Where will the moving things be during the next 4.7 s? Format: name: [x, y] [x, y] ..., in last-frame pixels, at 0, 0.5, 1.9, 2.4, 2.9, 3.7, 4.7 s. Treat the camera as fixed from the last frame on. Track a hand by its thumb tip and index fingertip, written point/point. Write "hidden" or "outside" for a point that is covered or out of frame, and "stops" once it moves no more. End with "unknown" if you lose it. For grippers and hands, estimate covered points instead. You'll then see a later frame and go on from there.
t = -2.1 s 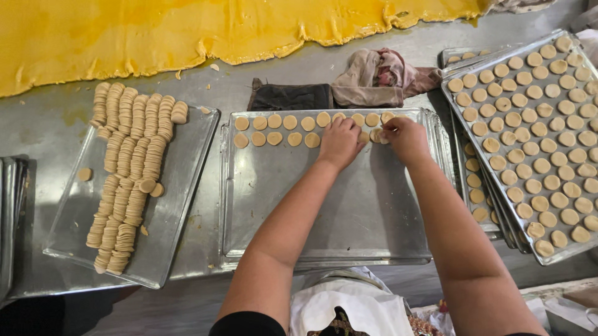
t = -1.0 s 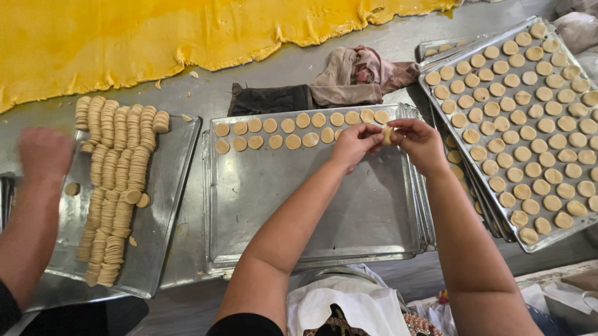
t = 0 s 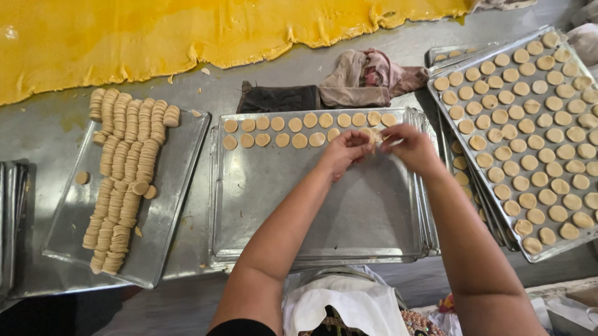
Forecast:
round dough disc: hidden [373, 160] [222, 198] [211, 166] [202, 162] stops
round dough disc: hidden hidden [394, 132] [374, 134] stops
round dough disc: [392, 135] [377, 135] stops
left hand: [370, 146]/[367, 138] [371, 168]/[373, 152] [226, 194]/[224, 186] [224, 158]/[220, 151] [186, 160]/[183, 147] [150, 187]/[151, 181] [223, 209]/[217, 193]
right hand: [387, 146]/[384, 131] [378, 168]/[383, 161] [403, 128]/[410, 121] [404, 127]/[411, 124] [358, 137]/[363, 132] [299, 184]/[300, 173] [242, 197]/[239, 191]

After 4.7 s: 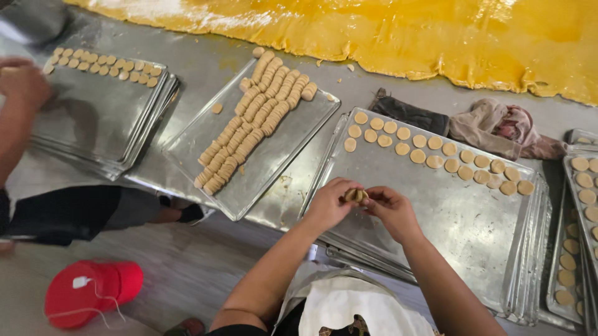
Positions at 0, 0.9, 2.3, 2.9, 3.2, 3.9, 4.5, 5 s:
round dough disc: [360, 195] [369, 163] stops
small stack of dough discs: [351, 195] [347, 175] [382, 180] [393, 181] [407, 187] [413, 197] [409, 186] [420, 185]
left hand: [356, 203]/[360, 186] [353, 183]/[356, 166] [386, 176]/[391, 169] [389, 180]/[395, 159] [402, 191]/[410, 169] [407, 200]/[427, 181] [413, 186]/[422, 174] [416, 178]/[421, 170]
right hand: [369, 200]/[366, 193] [366, 177]/[367, 171] [413, 180]/[417, 176] [395, 189]/[399, 181] [410, 195]/[413, 189] [412, 205]/[419, 197] [435, 198]/[438, 192] [437, 193]/[441, 186]

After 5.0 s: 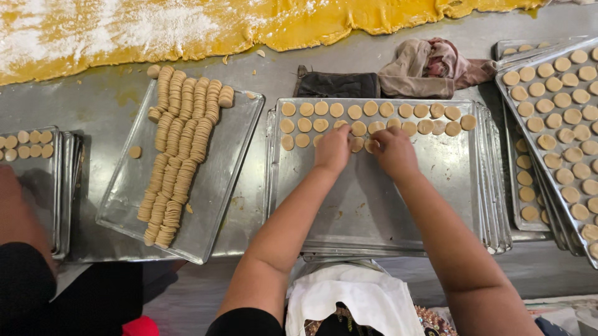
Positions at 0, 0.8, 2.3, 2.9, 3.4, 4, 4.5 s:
short stack of dough discs: [226, 96] [226, 96] hidden [322, 156] [389, 186] [393, 155] [396, 157]
left hand: [348, 140]/[350, 129] [347, 147]/[338, 136] [225, 82]/[229, 78] [326, 168]/[321, 143] [376, 193]/[383, 169] [356, 192]/[353, 175] [379, 186]/[375, 167]
right hand: [372, 147]/[373, 139] [361, 147]/[362, 138] [380, 242]/[396, 222] [329, 172]/[338, 145] [392, 184]/[383, 169] [386, 156]/[389, 144] [392, 156]/[394, 148]

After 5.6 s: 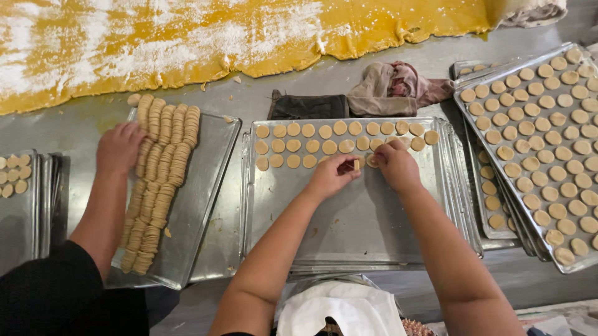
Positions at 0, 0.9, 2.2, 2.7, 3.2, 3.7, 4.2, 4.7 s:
short stack of dough discs: [373, 161] [390, 172] [402, 158] [402, 158] [417, 166] [436, 177] [435, 177] [422, 189]
left hand: [360, 176]/[359, 160] [363, 166]/[365, 162] [389, 161]/[389, 157] [383, 152]/[386, 151] [413, 178]/[421, 155] [409, 179]/[422, 161] [414, 172]/[422, 159] [400, 184]/[401, 176]
right hand: [376, 159]/[377, 153] [373, 173]/[373, 168] [406, 158]/[409, 153] [408, 158]/[411, 154] [422, 164]/[415, 154] [422, 178]/[419, 169] [419, 175]/[418, 168] [409, 191]/[408, 185]

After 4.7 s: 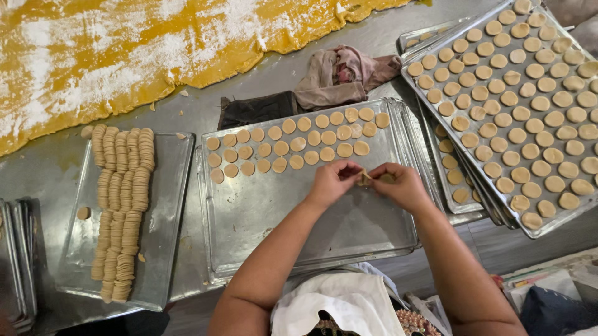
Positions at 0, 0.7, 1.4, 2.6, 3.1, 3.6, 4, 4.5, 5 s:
short stack of dough discs: [385, 178] [343, 199] [295, 222] hidden hidden hidden hidden hidden hidden
long stack of dough discs: [121, 290] [121, 290] [121, 290] [121, 290] [121, 290] [119, 272] [118, 258] [116, 240] [114, 250]
round dough disc: [363, 178] [280, 192] [221, 188] hidden hidden [222, 178] stops
round dough disc: hidden hidden hidden [262, 177] [249, 176] [251, 168] stops
left hand: [361, 177]/[361, 168] [275, 191]/[273, 181] [222, 190]/[214, 179] [241, 175]/[246, 171] [230, 180]/[232, 175] [186, 207]/[183, 201] [127, 269]/[124, 265] [123, 308]/[120, 305] [123, 309]/[120, 305]
right hand: [372, 182]/[372, 175] [379, 144]/[388, 137] [303, 222]/[295, 207] [257, 176]/[257, 169] [237, 173]/[240, 165] [146, 195]/[138, 185] [114, 212]/[108, 206] [123, 276]/[116, 252] [126, 282]/[114, 267]

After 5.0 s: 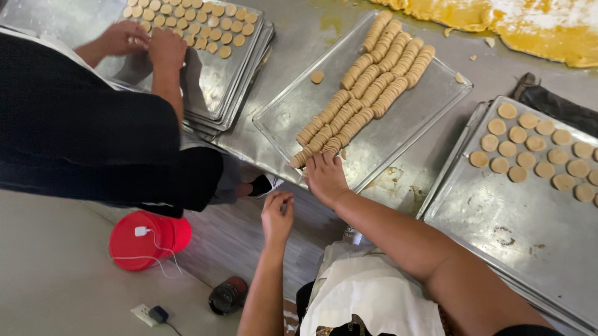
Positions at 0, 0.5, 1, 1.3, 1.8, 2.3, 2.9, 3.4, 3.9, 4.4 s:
long stack of dough discs: [330, 149] [402, 192] [530, 238] [575, 257] [557, 267] [589, 285] [590, 277] [572, 242] outside outside
round dough disc: hidden hidden hidden hidden [503, 226] [548, 212] [554, 214] stops
left hand: [291, 199]/[291, 194] [369, 197]/[368, 178] [497, 230]/[505, 214] [530, 251]/[548, 233] [495, 224]/[503, 216] [545, 205]/[554, 206] [550, 255]/[557, 246] [543, 233]/[552, 229] [557, 219]/[563, 218] outside
right hand: [307, 180]/[311, 161] [407, 181]/[390, 175] [499, 230]/[496, 214] [532, 250]/[534, 234] [527, 262]/[529, 250] [563, 278]/[563, 267] [551, 266]/[558, 257] [551, 237]/[558, 239] [570, 234]/[582, 233] outside

